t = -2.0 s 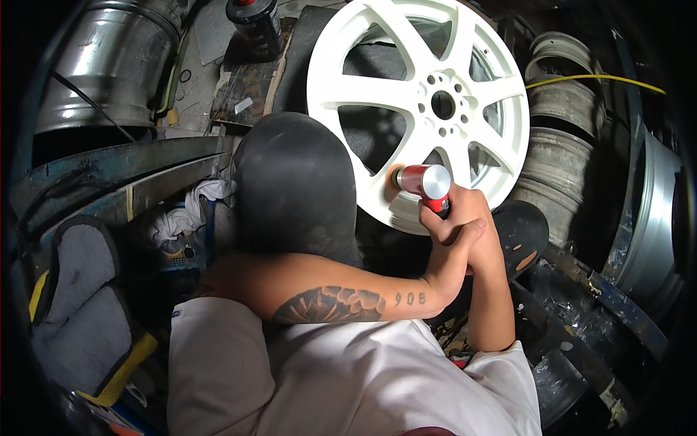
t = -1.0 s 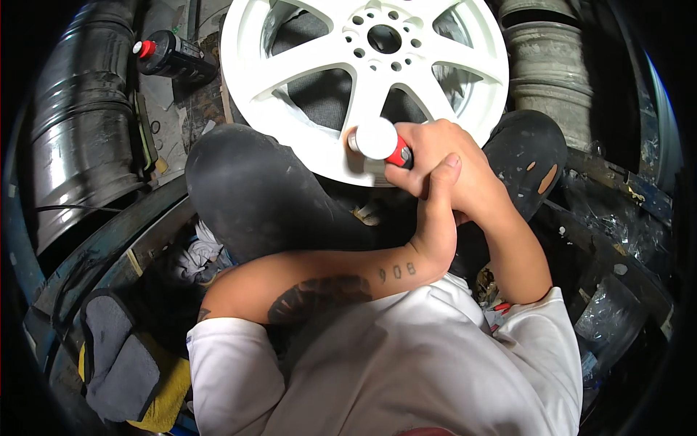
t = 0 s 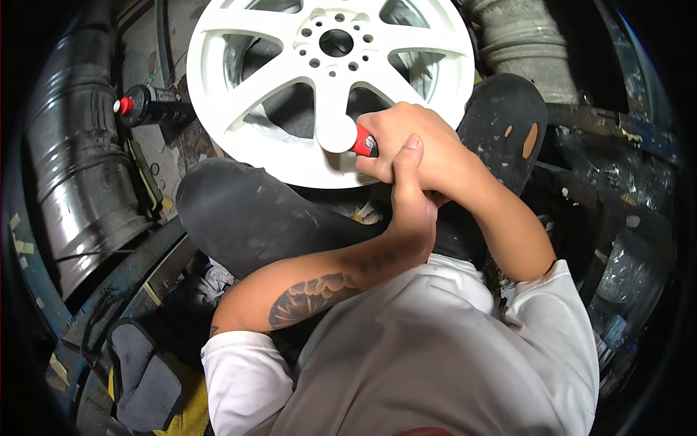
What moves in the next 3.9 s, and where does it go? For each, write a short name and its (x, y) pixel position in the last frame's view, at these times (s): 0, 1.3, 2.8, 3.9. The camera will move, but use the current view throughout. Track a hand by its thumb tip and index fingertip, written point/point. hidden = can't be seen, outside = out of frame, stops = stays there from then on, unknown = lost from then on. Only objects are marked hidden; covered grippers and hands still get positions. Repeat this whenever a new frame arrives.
red and silver mini polisher: (347, 136) (352, 89) (355, 101) (357, 97)
left hand: (414, 134)/(428, 126) (410, 99)/(435, 109) (411, 111)/(429, 122) (417, 107)/(433, 119)
right hand: (369, 158)/(387, 145) (357, 119)/(370, 108) (357, 131)/(376, 120) (360, 125)/(377, 112)

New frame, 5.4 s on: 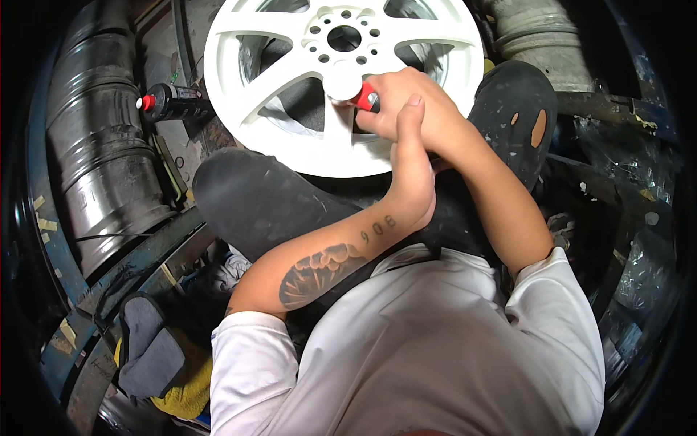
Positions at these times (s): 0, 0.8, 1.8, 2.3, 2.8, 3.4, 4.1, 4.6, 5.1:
red and silver mini polisher: (353, 89) (351, 107) (365, 79) (363, 116) (381, 149) (367, 149) (370, 133) (427, 117) (406, 120)
left hand: (405, 103)/(432, 106) (407, 113)/(428, 112) (423, 87)/(452, 104) (420, 119)/(449, 125) (439, 154)/(476, 175) (425, 152)/(458, 175) (430, 146)/(463, 176) (476, 216)/(460, 148) (415, 217)/(418, 210)
right hand: (362, 122)/(378, 111) (369, 132)/(383, 119) (371, 104)/(382, 95) (375, 145)/(381, 129) (388, 170)/(381, 147) (376, 168)/(390, 151) (384, 154)/(397, 140) (418, 157)/(431, 133) (403, 153)/(400, 138)

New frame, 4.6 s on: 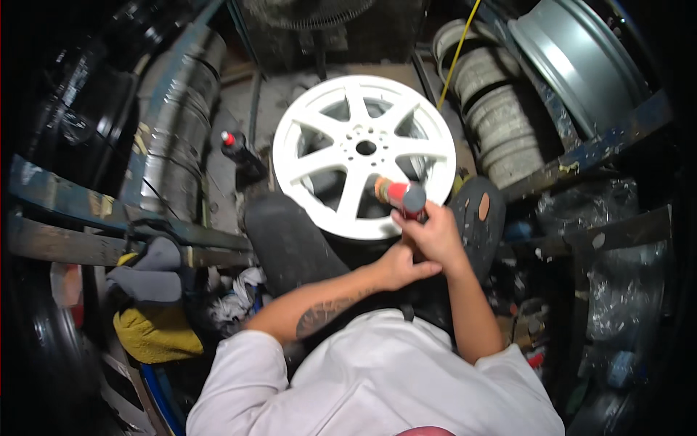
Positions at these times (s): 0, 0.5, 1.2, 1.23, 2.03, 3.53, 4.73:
red and silver mini polisher: (405, 198) (392, 202) (398, 207) (397, 208) (360, 213) (364, 224) (354, 224)
left hand: (438, 270)/(430, 228) (395, 289)/(398, 285) (392, 293)/(394, 282) (391, 293)/(393, 281) (377, 213)/(384, 208) (378, 225)/(392, 219) (371, 225)/(381, 214)
right hand: (395, 217)/(407, 208) (387, 219)/(388, 215) (391, 227)/(392, 217) (390, 229)/(391, 219) (360, 228)/(371, 216) (361, 237)/(373, 226) (355, 237)/(366, 224)

